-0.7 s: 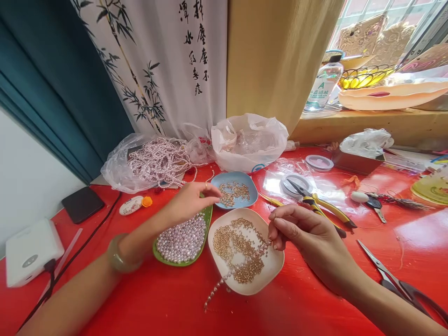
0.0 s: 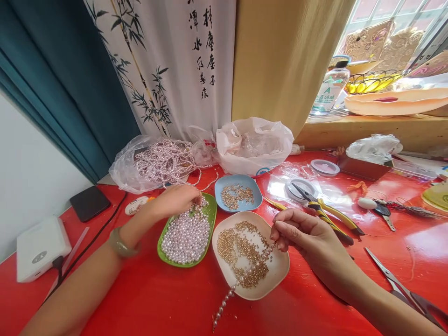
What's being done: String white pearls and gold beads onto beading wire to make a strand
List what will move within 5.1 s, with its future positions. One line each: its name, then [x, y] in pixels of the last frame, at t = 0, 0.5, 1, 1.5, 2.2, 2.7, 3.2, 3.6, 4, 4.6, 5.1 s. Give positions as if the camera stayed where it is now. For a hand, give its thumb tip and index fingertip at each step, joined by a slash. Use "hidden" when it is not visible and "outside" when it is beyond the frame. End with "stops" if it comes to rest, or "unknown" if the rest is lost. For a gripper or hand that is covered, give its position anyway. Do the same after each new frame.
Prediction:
pearl and gold bead strand on wire: [245, 274] [244, 277] [243, 279] [242, 279] [243, 277] [237, 276] [234, 273] [236, 269] [235, 262] [240, 263] [235, 265]
small gold bead: hidden hidden hidden [204, 207] [222, 212] [253, 235] [257, 237] [257, 240] [256, 238] hidden hidden
left hand: [190, 202]/[200, 206] [189, 211]/[193, 214] [206, 205]/[206, 206] [200, 205]/[202, 205] [223, 211]/[224, 210] [250, 236]/[253, 235] [254, 239]/[256, 237] [255, 239]/[259, 236] [257, 239]/[264, 228] [272, 249]/[275, 246] [268, 251]/[272, 256]
right hand: [274, 222]/[275, 230] [270, 226]/[272, 234] [267, 229]/[269, 237] [264, 233]/[269, 240] [263, 235]/[268, 243] [257, 241]/[262, 252] [257, 242]/[260, 253] [257, 241]/[260, 252] [260, 236]/[263, 247] [270, 228]/[275, 240] [269, 227]/[273, 237]

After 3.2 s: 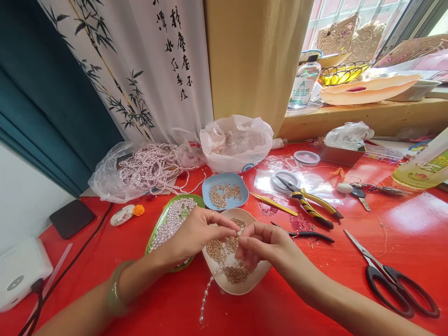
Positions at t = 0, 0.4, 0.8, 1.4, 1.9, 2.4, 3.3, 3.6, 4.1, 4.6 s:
pearl and gold bead strand on wire: [218, 270] [219, 266] [218, 259] [222, 259] [217, 262] [216, 262] [220, 259] [220, 256] stops
left hand: [237, 234]/[239, 232] [237, 234]/[241, 231] [238, 234]/[245, 223] [252, 242]/[256, 238] [248, 244]/[252, 249] [249, 244]/[249, 248] [244, 243]/[245, 241] [241, 237]/[243, 236] stops
right hand: [238, 237]/[243, 248] [237, 236]/[242, 246] [240, 231]/[245, 241] [248, 222]/[254, 233] [248, 220]/[252, 230] [248, 225]/[249, 232] [254, 224]/[250, 225] [257, 227]/[250, 229] [257, 231]/[251, 234] [258, 239]/[249, 235]

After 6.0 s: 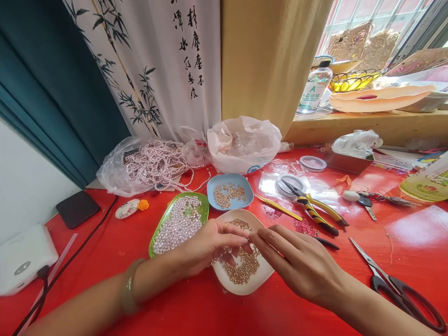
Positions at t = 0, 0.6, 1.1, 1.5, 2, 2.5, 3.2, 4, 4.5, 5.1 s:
pearl and gold bead strand on wire: [225, 253] [225, 252] [223, 252] [224, 249] [225, 247] [226, 246] [226, 247] [221, 253] [219, 256] [245, 238]
left hand: [248, 242]/[256, 244] [248, 240]/[255, 242] [249, 242]/[246, 238] [247, 235]/[244, 237] [244, 230]/[243, 231] [244, 229]/[242, 231] [243, 230]/[242, 231] [243, 236]/[241, 230] [240, 230]/[243, 233] [237, 235]/[243, 236]
right hand: [271, 248]/[256, 246] [264, 245]/[251, 239] [262, 246]/[251, 242] [261, 239]/[252, 240] [257, 240]/[245, 227] [261, 237]/[249, 226] [265, 240]/[252, 231] [255, 235]/[247, 237] [254, 234]/[246, 238] [251, 236]/[246, 241]

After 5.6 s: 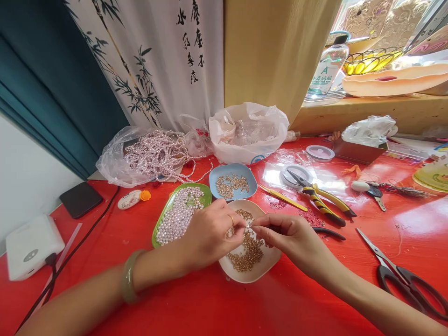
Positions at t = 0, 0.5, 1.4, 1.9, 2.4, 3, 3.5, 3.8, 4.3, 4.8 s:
pearl and gold bead strand on wire: [250, 231] [248, 229] [249, 229] [244, 233] [247, 229] [247, 232] [225, 253] [228, 254] [226, 261] [226, 261]
left hand: [239, 225]/[245, 227] [239, 226]/[244, 230] [238, 231]/[242, 237] [241, 232]/[244, 240] [238, 230]/[241, 238] [239, 229]/[244, 236] [252, 232]/[252, 229] [249, 229]/[254, 230] [241, 231]/[246, 233] [241, 235]/[245, 239]
right hand: [254, 229]/[248, 232] [261, 223]/[255, 226] [263, 236]/[256, 233] [266, 228]/[261, 235] [266, 232]/[255, 230] [266, 224]/[264, 232] [269, 225]/[265, 231] [268, 227]/[265, 234] [268, 223]/[261, 223] [265, 233]/[260, 239]

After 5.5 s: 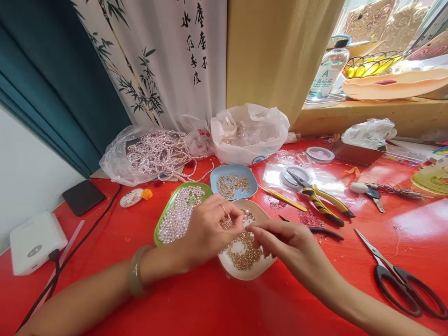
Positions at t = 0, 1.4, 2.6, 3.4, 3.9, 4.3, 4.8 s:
pearl and gold bead strand on wire: [242, 233] [230, 252] [236, 246] [231, 250] [228, 251] [230, 249] [233, 248]
left hand: [236, 216]/[240, 223] [259, 231]/[257, 223] [255, 226]/[256, 225] [256, 224]/[254, 228] [257, 224]/[254, 222] [256, 226]/[256, 224] [256, 228]/[257, 228]
right hand: [256, 228]/[257, 246] [259, 228]/[260, 242] [252, 237]/[254, 248] [246, 232]/[250, 236] [250, 234]/[258, 243] [252, 235]/[248, 242] [252, 238]/[249, 249]

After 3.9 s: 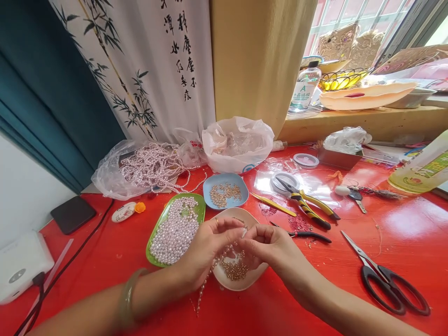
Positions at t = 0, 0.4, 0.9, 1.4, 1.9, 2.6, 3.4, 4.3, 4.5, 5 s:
left hand: [244, 231]/[242, 229] [244, 233]/[245, 231] [244, 235]/[245, 235] [241, 230]/[243, 231] [241, 229]/[246, 238] [245, 239]/[248, 245] [246, 235]/[244, 237] [239, 225]/[246, 229] [239, 225]/[246, 229] [241, 230]/[248, 237]
right hand: [238, 241]/[246, 250] [240, 242]/[237, 249] [241, 246]/[238, 256] [252, 240]/[244, 245] [246, 232]/[240, 235] [256, 238]/[254, 250] [237, 246]/[234, 256] [250, 243]/[248, 256] [249, 240]/[255, 258] [249, 229]/[245, 235]

